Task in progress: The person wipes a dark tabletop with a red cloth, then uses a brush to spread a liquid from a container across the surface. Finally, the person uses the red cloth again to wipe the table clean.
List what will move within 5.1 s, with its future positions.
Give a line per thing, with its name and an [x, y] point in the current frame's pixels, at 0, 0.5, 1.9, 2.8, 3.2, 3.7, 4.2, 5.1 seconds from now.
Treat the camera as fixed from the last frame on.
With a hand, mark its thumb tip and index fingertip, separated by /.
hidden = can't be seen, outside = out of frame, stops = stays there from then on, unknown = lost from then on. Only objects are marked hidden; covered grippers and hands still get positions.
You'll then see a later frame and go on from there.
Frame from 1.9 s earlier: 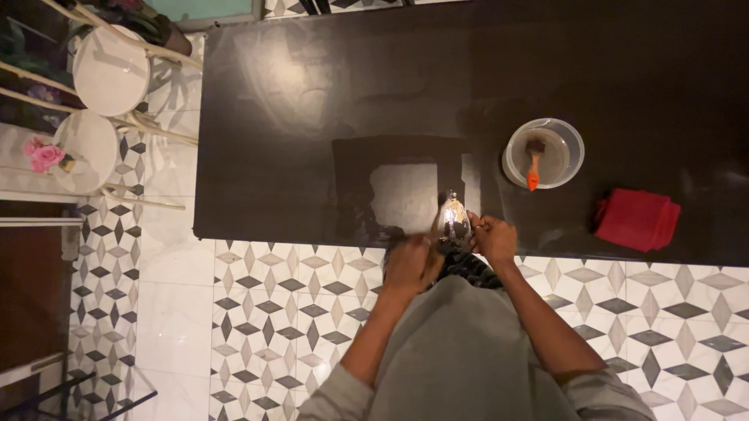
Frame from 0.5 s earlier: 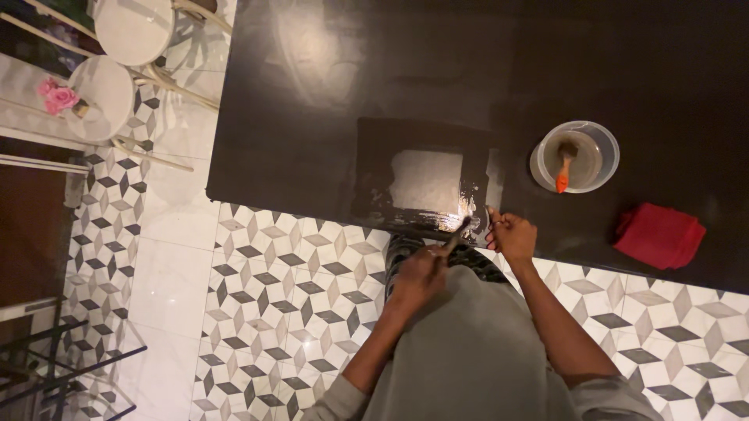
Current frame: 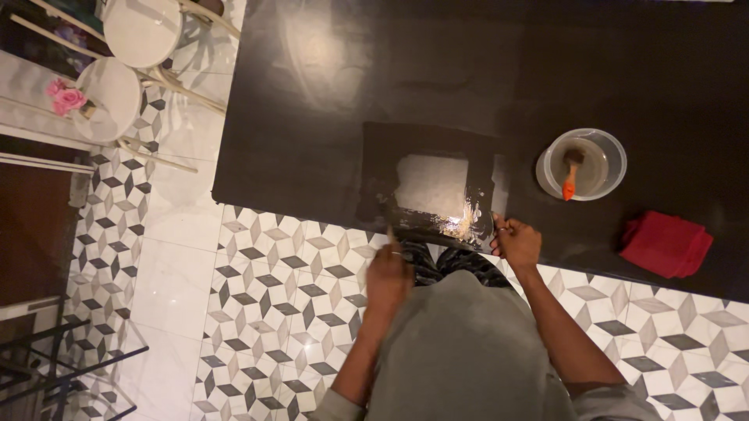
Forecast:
long wooden-handled brush: [392, 240] [452, 239] [454, 236] [451, 220] [449, 210] [444, 195] [436, 238] [428, 229]
left hand: [407, 263]/[398, 244] [440, 255]/[443, 247] [455, 258]/[453, 242] [456, 244]/[452, 228] [454, 230]/[452, 214] [453, 208]/[447, 202] [439, 252]/[436, 240] [431, 245]/[428, 233]

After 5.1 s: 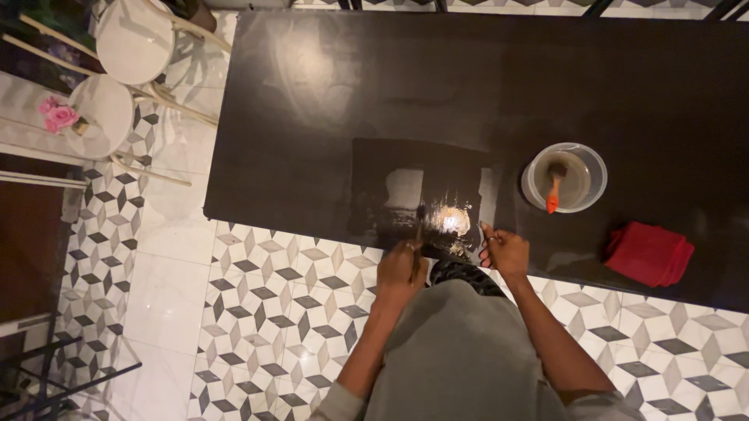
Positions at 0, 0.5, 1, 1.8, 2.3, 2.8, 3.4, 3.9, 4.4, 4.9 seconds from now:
long wooden-handled brush: [418, 242] [417, 214] [413, 222] [401, 209] [382, 217] [388, 225] [359, 233] [362, 249] [401, 251] [417, 242]
left hand: [421, 258]/[418, 247] [424, 232]/[419, 220] [416, 243]/[414, 228] [403, 221]/[401, 208] [390, 222]/[391, 215] [385, 240]/[386, 229] [360, 246]/[358, 235] [364, 262]/[364, 250] [395, 262]/[394, 247] [408, 252]/[414, 243]

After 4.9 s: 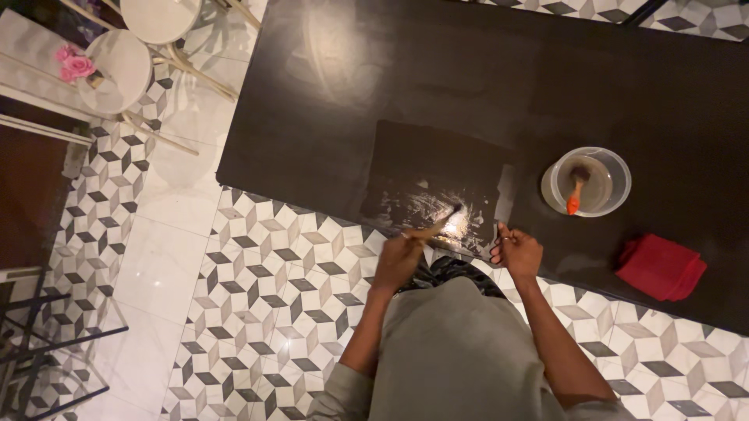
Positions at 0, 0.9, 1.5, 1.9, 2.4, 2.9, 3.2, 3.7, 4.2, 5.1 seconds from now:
long wooden-handled brush: [428, 232] [454, 234] [472, 235] [494, 186] [481, 230] [464, 285] [453, 278] [357, 253] [373, 249] [424, 230]
left hand: [418, 240]/[425, 233] [450, 247]/[457, 237] [473, 255]/[473, 238] [499, 200]/[498, 186] [488, 249]/[487, 234] [471, 307]/[470, 292] [457, 298]/[456, 284] [364, 261]/[361, 253] [381, 260]/[377, 244] [427, 255]/[427, 240]
right hand: [499, 225]/[496, 243] [500, 225]/[495, 242] [497, 226]/[493, 246] [497, 228]/[491, 245] [515, 223]/[495, 248] [522, 223]/[498, 249] [523, 222]/[500, 248] stops

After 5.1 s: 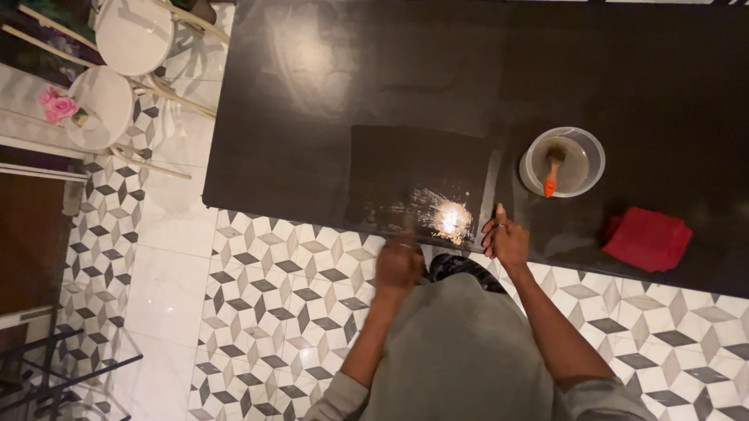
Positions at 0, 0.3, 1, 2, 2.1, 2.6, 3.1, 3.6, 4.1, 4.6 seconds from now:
long wooden-handled brush: [410, 228] [413, 229] [355, 248] [407, 165] [425, 166] [482, 150] [572, 191] [569, 197] stops
red cloth: [647, 240] [647, 240] [647, 240] [647, 240] [647, 240] [647, 240] [647, 240] [641, 226] [596, 257] [501, 247]
left hand: [413, 253]/[412, 238] [406, 241]/[416, 225] [355, 264]/[355, 252] [411, 184]/[410, 167] [428, 185]/[428, 169] [476, 172]/[474, 156] [572, 211]/[558, 185] [550, 257]/[540, 243] [570, 271]/[547, 223] [481, 240]/[466, 214]
right hand: [500, 206]/[485, 234] [501, 208]/[484, 233] [499, 218]/[486, 235] [487, 230]/[477, 235] [488, 233]/[475, 237] [547, 237]/[534, 236] [570, 245]/[565, 239] [592, 251]/[612, 209] [575, 260]/[569, 236] [497, 257]/[497, 230]

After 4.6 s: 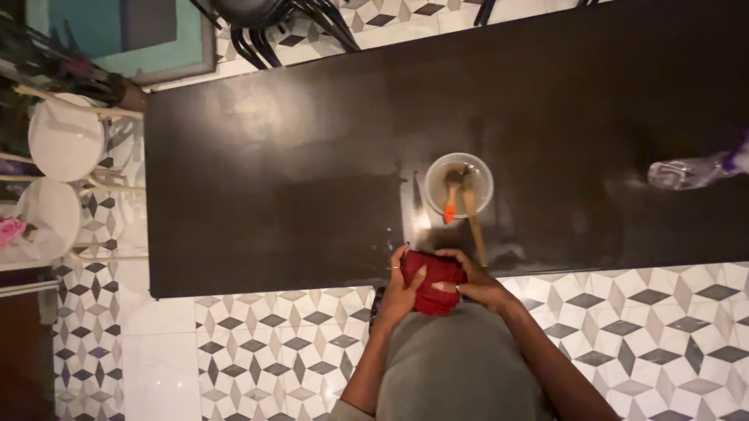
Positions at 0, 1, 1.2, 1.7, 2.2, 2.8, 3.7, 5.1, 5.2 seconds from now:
red cloth: [432, 282] [366, 271] [372, 284] [372, 331] [353, 354] [305, 303] [297, 201] [300, 291] [303, 279]
left hand: [423, 271]/[407, 247] [371, 300]/[372, 263] [371, 309]/[376, 272] [362, 342]/[369, 314] [353, 360]/[352, 338] [320, 315]/[313, 291] [306, 216]/[310, 200] [317, 296]/[307, 279] [319, 285]/[307, 272]
right hand: [438, 287]/[438, 257] [384, 270]/[397, 248] [388, 281]/[398, 261] [385, 321]/[392, 303] [374, 340]/[377, 324] [336, 318]/[328, 291] [323, 211]/[315, 197] [325, 283]/[313, 271] [321, 269]/[316, 262]

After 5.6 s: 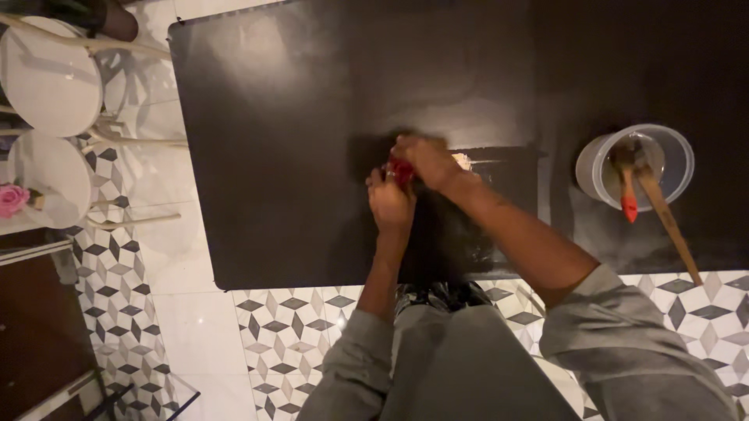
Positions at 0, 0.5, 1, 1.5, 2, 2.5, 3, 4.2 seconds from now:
red cloth: [401, 171] [428, 192] [433, 278] [439, 265] [446, 163] [464, 200] [473, 280] [481, 165]
left hand: [406, 179]/[391, 164] [415, 199]/[419, 175] [424, 286]/[428, 263] [446, 272]/[427, 258] [444, 176]/[433, 155] [447, 209]/[457, 186] [464, 289]/[462, 263] [477, 170]/[483, 152]
right hand: [408, 162]/[394, 152] [444, 196]/[433, 179] [450, 284]/[439, 269] [443, 255]/[429, 245] [458, 158]/[440, 144] [477, 207]/[468, 186] [488, 291]/[478, 268] [494, 164]/[489, 146]

